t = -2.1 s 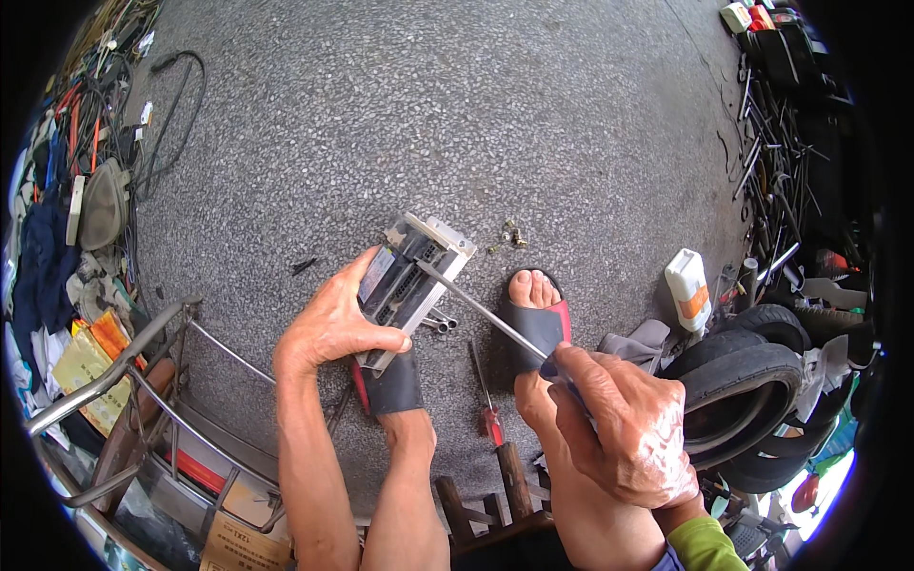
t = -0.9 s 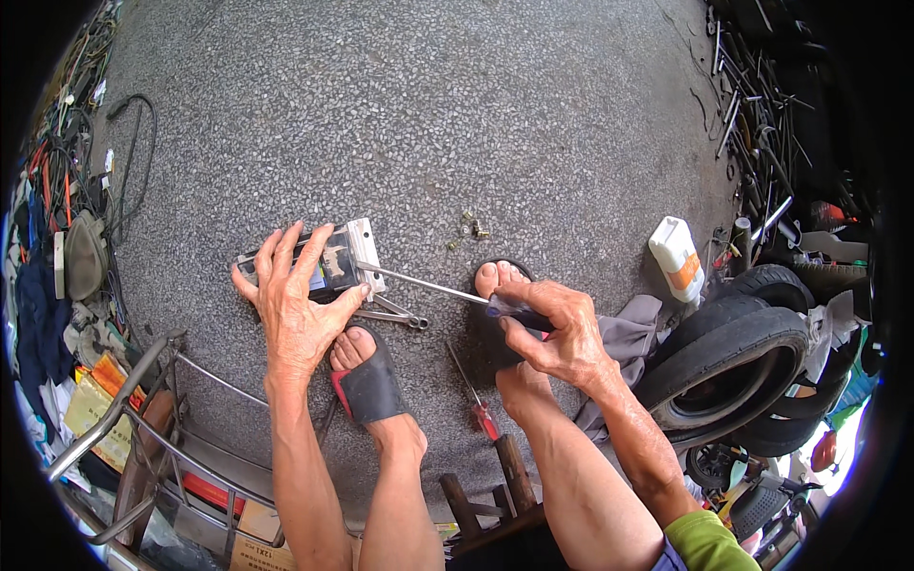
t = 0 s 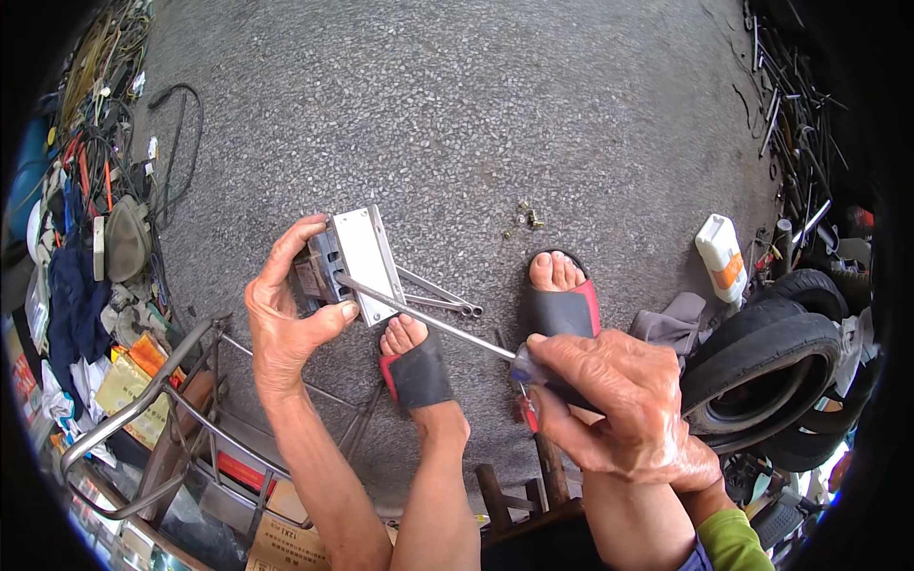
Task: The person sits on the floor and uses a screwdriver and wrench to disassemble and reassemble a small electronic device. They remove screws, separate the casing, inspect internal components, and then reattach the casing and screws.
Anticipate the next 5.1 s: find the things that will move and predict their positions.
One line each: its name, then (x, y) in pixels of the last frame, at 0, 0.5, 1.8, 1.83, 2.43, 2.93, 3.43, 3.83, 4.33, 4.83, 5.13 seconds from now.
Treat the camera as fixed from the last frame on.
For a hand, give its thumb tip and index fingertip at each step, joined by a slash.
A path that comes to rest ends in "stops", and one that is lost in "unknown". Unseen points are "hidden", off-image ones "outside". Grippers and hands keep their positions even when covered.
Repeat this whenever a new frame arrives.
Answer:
black and silver electronic controller box: (344, 267) (317, 295) (368, 281) (367, 283) (367, 280) (370, 281) (377, 280) (379, 247) stops
long blue-handled screwdriver: (478, 343) (418, 385) (489, 324) (490, 322) (496, 313) (504, 334) (516, 318) (521, 272) (522, 284) (529, 275) (537, 278)
small black plastic terminal cover: (320, 268) (289, 293) (356, 285) (355, 288) (362, 285) (367, 284) (402, 290) (425, 248) (422, 252) (421, 251) (416, 244)
left hand: (352, 306)/(321, 222) (372, 337)/(272, 245) (408, 332)/(341, 238) (408, 332)/(340, 239) (407, 327)/(342, 237) (409, 326)/(349, 236) (424, 333)/(387, 247) (444, 285)/(407, 206) (423, 280)/(408, 215) (417, 277)/(402, 214) (436, 276)/(390, 228)
right hand: (549, 393)/(542, 339) (494, 439)/(482, 386) (546, 369)/(538, 345) (547, 359)/(537, 343) (551, 350)/(539, 329) (562, 386)/(561, 333) (568, 327)/(545, 336) (562, 290)/(547, 291) (555, 310)/(551, 306) (564, 300)/(564, 284) (575, 313)/(576, 289)

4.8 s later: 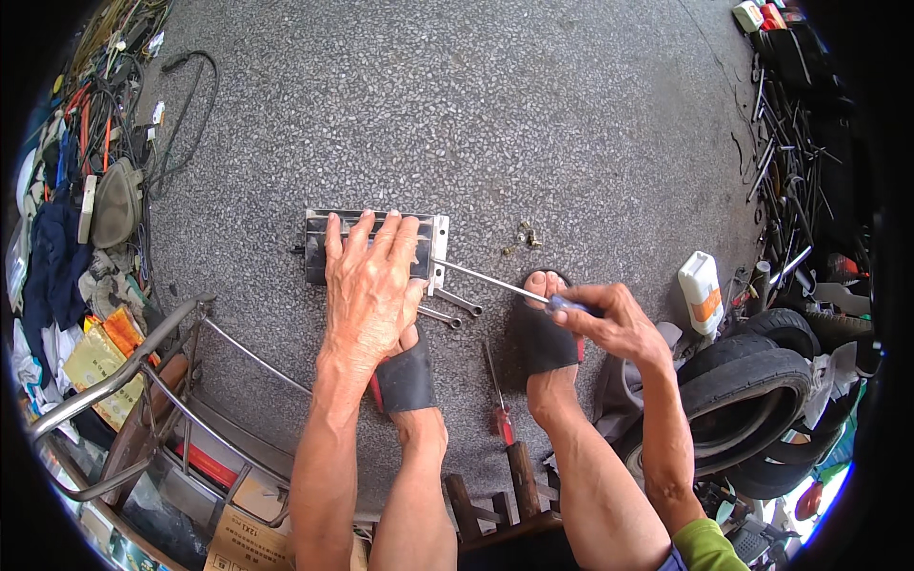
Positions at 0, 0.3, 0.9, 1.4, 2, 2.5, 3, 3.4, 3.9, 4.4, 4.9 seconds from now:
black and silver electronic controller box: (376, 250) (378, 247) (377, 247) (374, 250) (372, 252) (369, 257) (367, 257) (366, 257) (372, 262) (363, 199) (368, 197)
long blue-handled screwdriver: (521, 291) (528, 295) (524, 276) (519, 283) (519, 277) (541, 299) (519, 299) (517, 279) (529, 320) (511, 188) (511, 198)
small black plastic terminal cover: (421, 257) (418, 249) (417, 250) (417, 254) (416, 260) (405, 274) (402, 276) (400, 275) (403, 272) (364, 188) (371, 205)
left hand: (413, 282)/(408, 218) (432, 283)/(395, 231) (431, 267)/(406, 227) (432, 268)/(404, 230) (427, 276)/(404, 238) (415, 291)/(397, 244) (419, 276)/(396, 252) (417, 276)/(395, 256) (367, 312)/(373, 224) (377, 240)/(326, 170) (372, 237)/(367, 166)
right hand: (554, 318)/(552, 303) (563, 330)/(564, 308) (554, 310)/(555, 281) (557, 325)/(569, 290) (561, 306)/(565, 284) (576, 333)/(588, 310) (555, 338)/(563, 302) (555, 305)/(553, 280) (564, 353)/(570, 328) (547, 233)/(560, 213) (548, 236)/(555, 222)

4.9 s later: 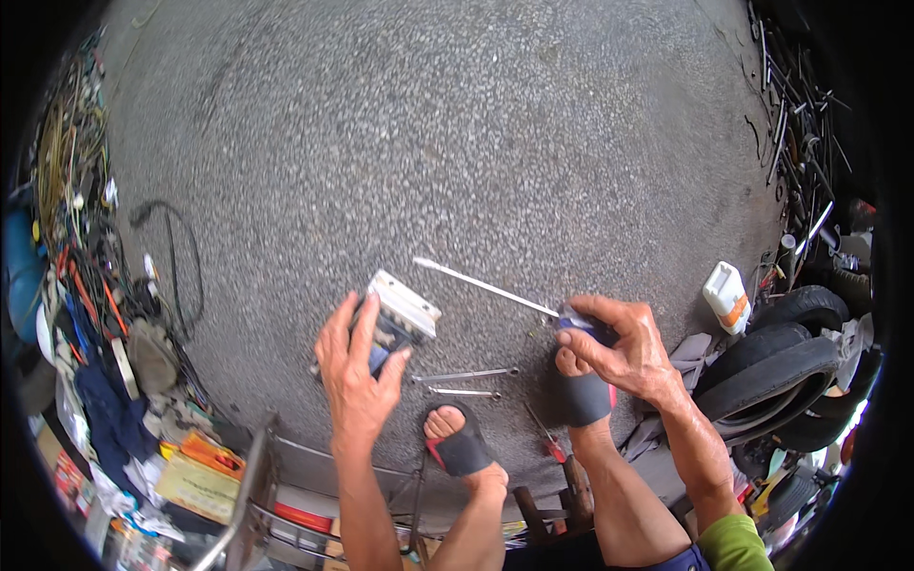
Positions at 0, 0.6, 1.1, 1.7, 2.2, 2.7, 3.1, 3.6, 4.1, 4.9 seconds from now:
black and silver electronic controller box: (383, 323) (327, 297) (332, 296) (316, 303) (325, 299) (334, 284) (340, 281) (348, 277) (358, 272) (355, 307)
long blue-handled screwdriver: (521, 300) (447, 296) (443, 312) (430, 299) (430, 300) (437, 285) (447, 288) (461, 291) (475, 295) (533, 231)
small black plastic terminal cover: (388, 330) (309, 283) (315, 270) (292, 285) (299, 279) (314, 262) hidden hidden hidden (283, 337)
left hand: (399, 354)/(371, 297) (347, 295)/(276, 265) (352, 290)/(285, 267) (324, 295)/(264, 280) (329, 287)/(272, 278) (351, 278)/(288, 269) (345, 297)/(277, 278) (371, 285)/(305, 254) (371, 272)/(316, 241) (250, 310)/(265, 298)
right hand: (562, 340)/(569, 312) (498, 326)/(500, 284) (485, 351)/(488, 310) (466, 323)/(463, 297) (480, 329)/(472, 293) (462, 314)/(463, 307) (443, 275)/(442, 252) (446, 271)/(459, 258) (477, 329)/(478, 301) (569, 286)/(566, 250)

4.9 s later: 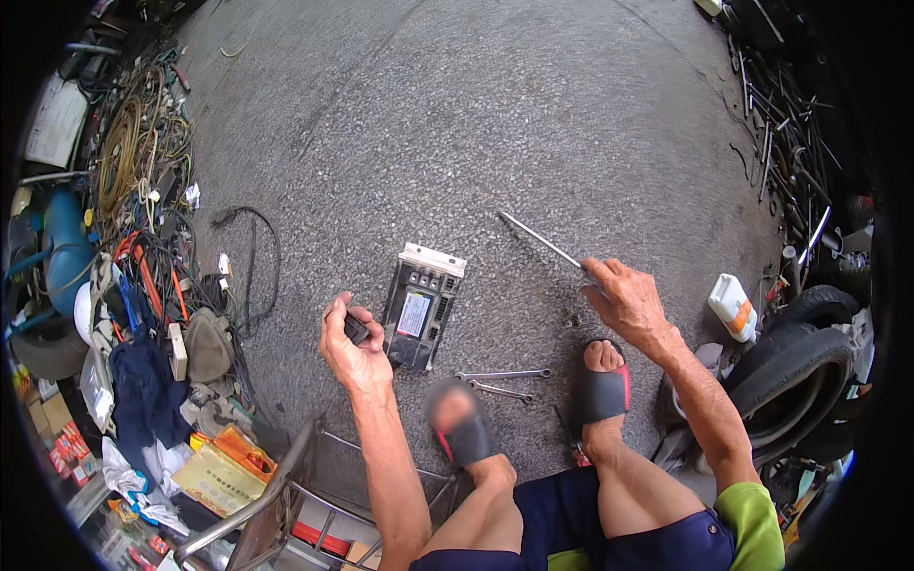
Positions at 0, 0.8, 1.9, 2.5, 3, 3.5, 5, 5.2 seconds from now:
black and silver electronic controller box: (420, 308) (420, 308) (447, 368) (499, 431) (505, 430) (508, 435) (488, 375) (445, 320)
small black plastic terminal cover: (354, 328) (512, 317) (506, 325) stops
small brass screw: hidden hidden hidden (548, 322) (558, 328) hidden (573, 339) hidden
left hand: (331, 299)/(343, 294) (529, 315)/(501, 310) (420, 418)/(427, 344) (450, 482)/(487, 407) (461, 478)/(502, 407) (505, 474)/(511, 413) (472, 427)/(457, 362) (445, 366)/(409, 309)
right hand: (591, 295)/(586, 265) (561, 339)/(576, 311) (558, 325)/(559, 312) (560, 322)/(563, 316) (562, 334)/(565, 330) (554, 420)/(546, 405) (576, 342)/(567, 335) (583, 322)/(585, 315)

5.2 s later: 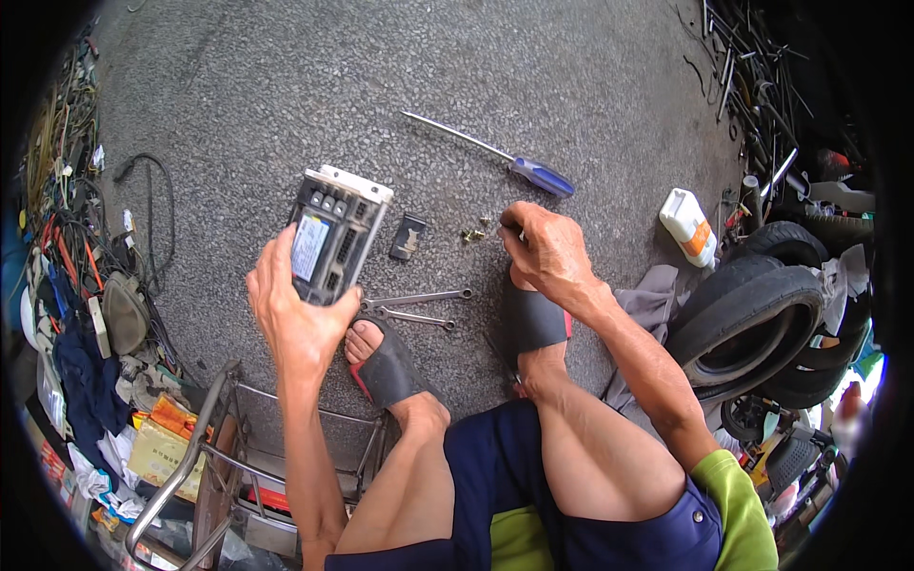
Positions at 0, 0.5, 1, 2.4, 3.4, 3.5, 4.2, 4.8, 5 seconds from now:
black and silver electronic controller box: (331, 236) (338, 190) (338, 192) (301, 205) (304, 191) (306, 191) stops
long blue-handled screwdriver: (494, 150) (494, 150) (503, 148) (459, 265) (448, 246) (449, 245) (459, 233) (452, 245) (449, 242)
left hand: (343, 292)/(290, 228) (363, 236)/(299, 187) (358, 258)/(305, 219) (324, 254)/(281, 169) (327, 221)/(267, 156) (331, 222)/(270, 157) (349, 246)/(285, 160) (354, 251)/(274, 158) (352, 248)/(262, 160)
right hand: (506, 232)/(509, 225) (502, 211)/(507, 196) (534, 194)/(539, 172) (514, 300)/(505, 273) (500, 287)/(492, 252) (501, 285)/(493, 251) (493, 246)/(495, 252) (487, 271)/(489, 253) (481, 267)/(486, 246)

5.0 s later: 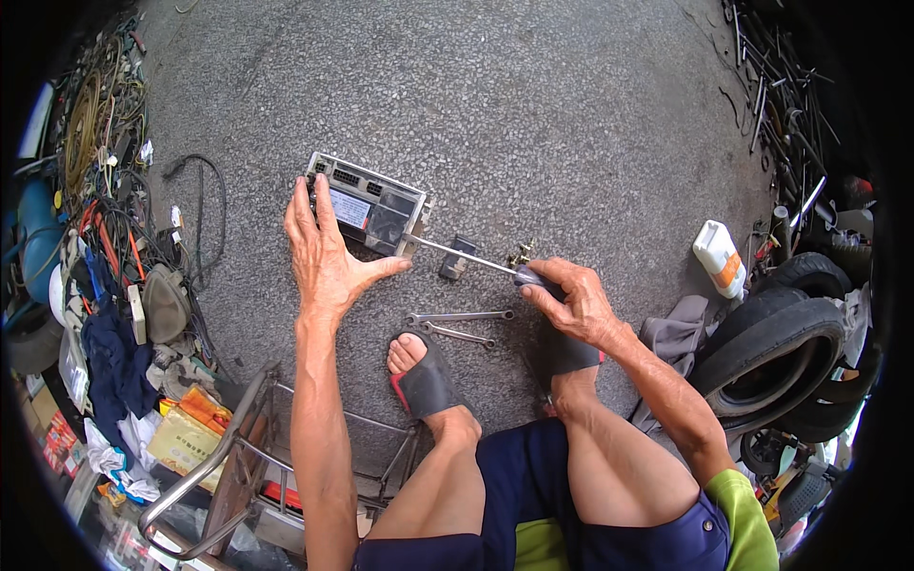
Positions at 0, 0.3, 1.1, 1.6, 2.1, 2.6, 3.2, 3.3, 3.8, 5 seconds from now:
black and silver electronic controller box: (367, 207) (367, 208) (365, 206) (354, 210) (308, 215) (311, 212) (312, 173) (305, 176) (350, 195) (352, 199)
long blue-handled screwdriver: (496, 266) (494, 272) (518, 244) (500, 252) (424, 246) (416, 244) (413, 190) (397, 193) (481, 208) (477, 220)
left hand: (403, 264)/(321, 174) (400, 262)/(321, 175) (395, 246)/(324, 171) (378, 233)/(324, 168) (300, 221)/(292, 164) (295, 222)/(288, 163) (350, 228)/(272, 142) (365, 227)/(276, 128) (391, 239)/(374, 154) (405, 256)/(380, 160)
right hand: (525, 291)/(529, 270) (522, 295)/(523, 283) (546, 268)/(550, 256) (534, 278)/(537, 260) (496, 306)/(464, 230) (492, 308)/(449, 227) (481, 242)/(440, 176) (475, 240)/(431, 180) (521, 236)/(507, 204) (513, 251)/(511, 229)

